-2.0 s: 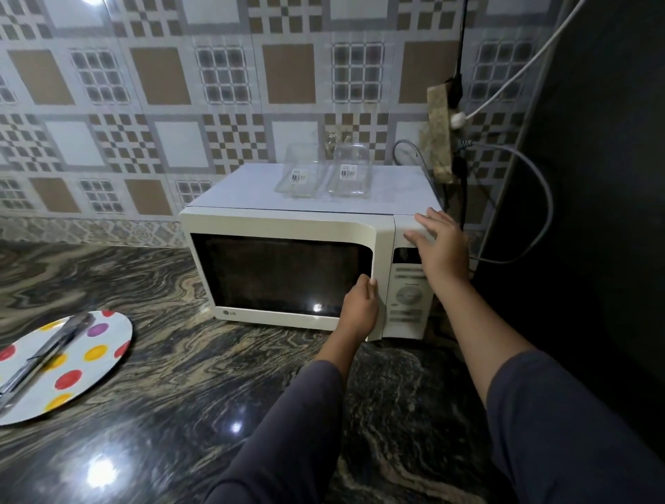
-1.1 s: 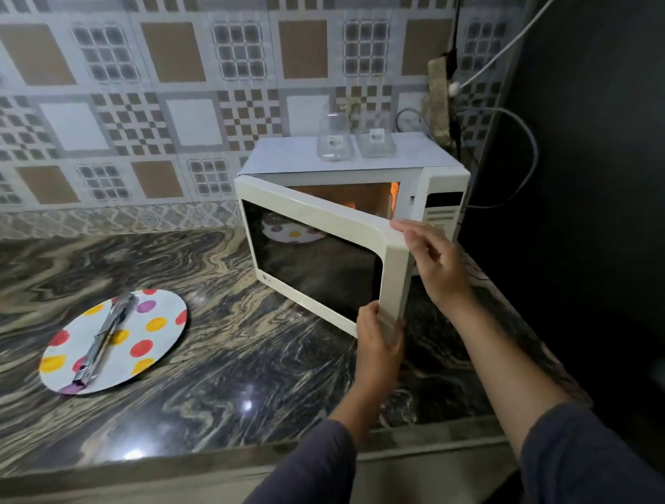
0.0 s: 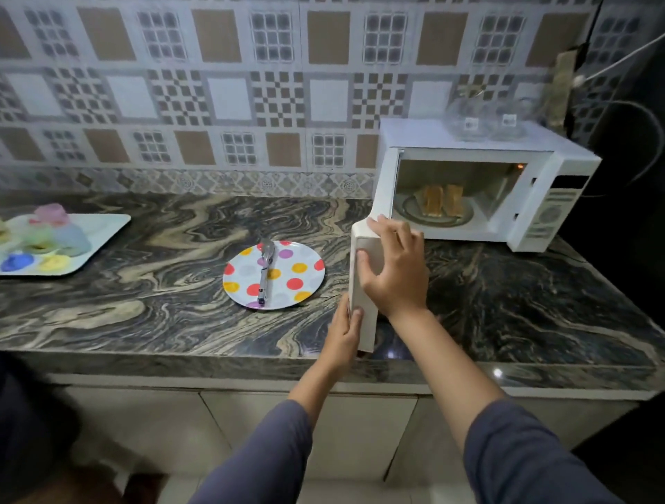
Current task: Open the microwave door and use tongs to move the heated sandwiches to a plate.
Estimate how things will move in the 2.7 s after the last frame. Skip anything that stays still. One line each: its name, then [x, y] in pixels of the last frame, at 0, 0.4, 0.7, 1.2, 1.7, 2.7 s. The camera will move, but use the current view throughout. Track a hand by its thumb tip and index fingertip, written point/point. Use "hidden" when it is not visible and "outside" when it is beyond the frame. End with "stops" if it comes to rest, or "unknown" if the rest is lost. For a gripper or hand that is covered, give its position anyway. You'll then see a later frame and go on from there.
polka-dot plate: [273, 274] [273, 274] [273, 274] [274, 277] [278, 292] [284, 445]
metal tongs: [265, 271] [265, 271] [265, 271] [266, 271] [269, 288] [267, 444]
left hand: [360, 308]/[359, 287] [353, 310]/[359, 289] [287, 284]/[293, 275] [225, 279]/[222, 272] [233, 284]/[232, 283] [209, 441]/[212, 411]
right hand: [362, 251]/[369, 223] [355, 246]/[358, 219] [288, 229]/[288, 208] [310, 280]/[323, 279] [319, 291]/[317, 286] [363, 445]/[363, 410]

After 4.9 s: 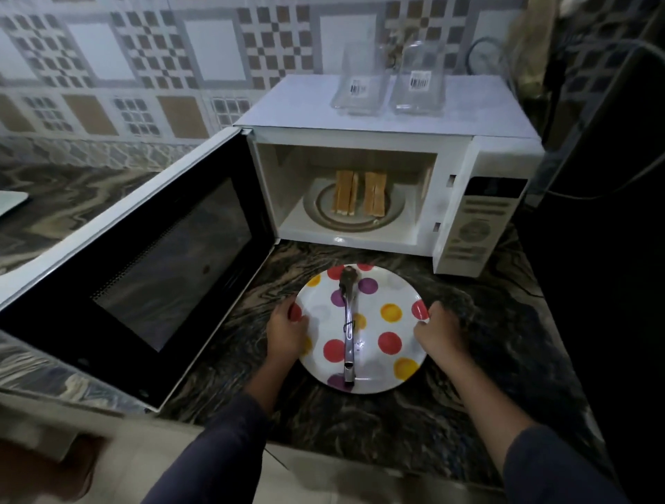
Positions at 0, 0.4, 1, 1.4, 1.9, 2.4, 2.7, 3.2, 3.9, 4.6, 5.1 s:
metal tongs: [349, 324] [351, 325] [338, 307] [315, 311] [304, 314] [306, 293] [367, 256] [378, 225] [375, 209] [383, 306] [396, 362]
toasted sandwich: [375, 194] [375, 194] [375, 194] [375, 194] [375, 194] [375, 194] [375, 194] [375, 194] [378, 188] [394, 267] [414, 320]
left hand: [306, 319]/[301, 303] [301, 325]/[301, 308] [294, 304]/[293, 296] [313, 258]/[324, 277] [282, 243]/[285, 266] [297, 232]/[322, 254] [277, 284]/[284, 281] [286, 297]/[287, 273] [288, 296]/[287, 271] [286, 304]/[283, 282] [282, 316]/[281, 293]
right hand: [421, 326]/[427, 319] [373, 301]/[385, 294] [341, 328]/[343, 328] [319, 337]/[325, 338] [327, 368]/[338, 372] [314, 319]/[308, 336] [365, 276]/[379, 293] [369, 234]/[393, 235] [381, 222]/[392, 219] [376, 323]/[403, 323] [387, 386]/[417, 391]

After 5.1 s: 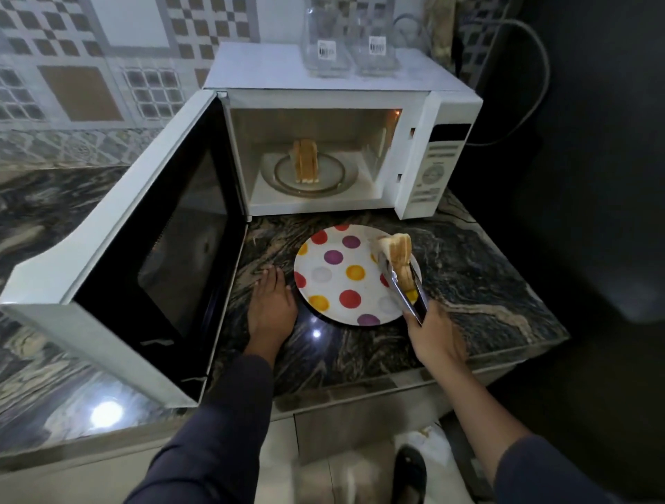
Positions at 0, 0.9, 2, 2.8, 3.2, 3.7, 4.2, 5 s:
metal tongs: [406, 289] [332, 189] [310, 170] [322, 177] [352, 233] [381, 282] [382, 286] [363, 275]
toasted sandwich: [304, 162] [304, 162] [304, 155] [313, 157] [344, 210] [374, 261] stops
left hand: [286, 285]/[275, 265] [281, 269]/[278, 250] [282, 264]/[276, 250] [280, 263]/[275, 249] [285, 270]/[274, 253] [289, 292]/[274, 270] [288, 296]/[274, 276] [338, 240]/[361, 253]
right hand: [407, 308]/[426, 307] [318, 197]/[345, 196] [304, 174]/[315, 175] [321, 180]/[330, 182] [348, 240]/[365, 235] [380, 294]/[397, 291] [380, 306]/[400, 301] [371, 311]/[370, 305]

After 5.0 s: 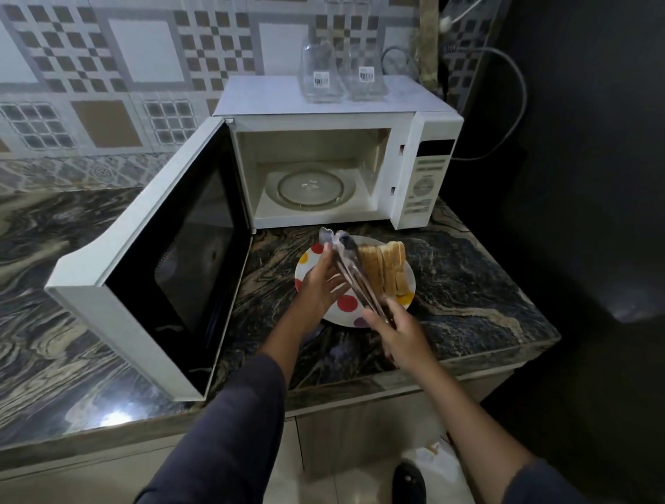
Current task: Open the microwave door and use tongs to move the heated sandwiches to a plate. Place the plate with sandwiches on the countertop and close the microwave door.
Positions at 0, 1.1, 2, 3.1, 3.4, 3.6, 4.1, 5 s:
polka-dot plate: [355, 281] [355, 281] [355, 281] [355, 281] [358, 283] [357, 284] [358, 296] [379, 470]
metal tongs: [356, 277] [338, 268] [334, 279] [335, 287] [336, 289] [336, 286] [337, 294] [344, 456]
toasted sandwich: [395, 268] [395, 268] [395, 268] [395, 268] [394, 271] [396, 273] [402, 288] [448, 441]
toasted sandwich: [372, 269] [372, 269] [372, 269] [372, 269] [372, 266] [371, 267] [369, 282] [409, 477]
left hand: [332, 245]/[354, 257] [322, 237]/[324, 240] [287, 290]/[279, 275] [294, 278]/[289, 275] [309, 287]/[300, 283] [309, 281]/[299, 276] [306, 290]/[298, 272] [290, 445]/[272, 401]
right hand: [363, 309]/[363, 304] [344, 285]/[341, 277] [327, 281]/[334, 274] [424, 260]/[423, 254] [406, 275]/[406, 267] [406, 275]/[405, 268] [417, 285]/[413, 272] [468, 419]/[456, 388]

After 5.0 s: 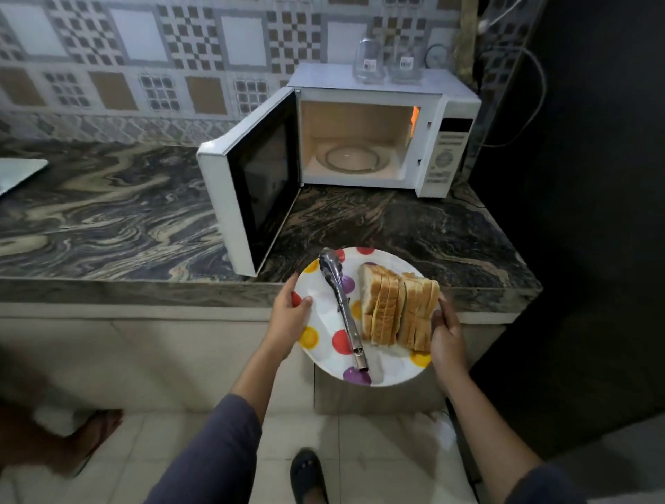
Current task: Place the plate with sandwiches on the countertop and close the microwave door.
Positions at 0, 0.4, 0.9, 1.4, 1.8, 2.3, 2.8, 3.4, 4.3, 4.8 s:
white microwave door: [260, 175] [260, 175] [260, 175] [260, 175] [260, 175] [260, 175] [260, 175] [260, 175] [333, 169] [354, 152]
polka-dot plate: [366, 316] [293, 374] [134, 382] [92, 308] [150, 248] [191, 228] [193, 226] stops
metal tongs: [344, 309] [273, 376] [113, 388] [75, 312] [135, 251] [177, 227] [179, 225] [176, 198] stops
toasted sandwich: [418, 313] [345, 367] [169, 359] [118, 283] [172, 230] [212, 214] stops
toasted sandwich: [381, 304] [303, 368] [124, 369] [81, 288] [143, 231] [188, 212] stops
left hand: [310, 298]/[301, 274] [223, 369]/[221, 341] [48, 394]/[41, 365] [19, 311]/[19, 289] [96, 246]/[93, 233] [145, 223]/[154, 219] [148, 216]/[152, 209] [192, 135]/[200, 125] [339, 124]/[352, 114] [371, 110]/[376, 97]
right hand: [437, 307]/[434, 290] [369, 350]/[366, 325] [215, 341]/[214, 319] [168, 281]/[168, 268] [200, 229]/[203, 229] [229, 213]/[230, 214] [231, 217]/[228, 216] [172, 128]/[177, 112] [386, 141]/[388, 134] [431, 106]/[428, 105]

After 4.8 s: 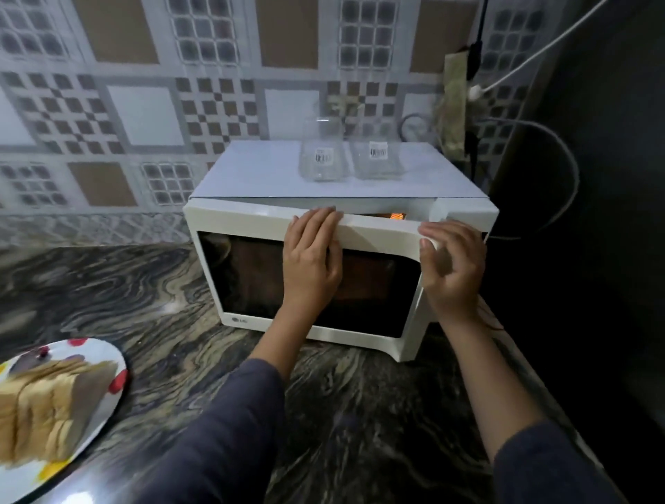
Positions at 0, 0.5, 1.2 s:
white microwave door: [310, 279] [307, 268] [299, 268]
left hand: [330, 234]/[335, 211] [337, 228]/[334, 198] [421, 274]/[416, 292]
right hand: [428, 233]/[422, 228] [421, 219]/[415, 205] [423, 237]/[438, 185]

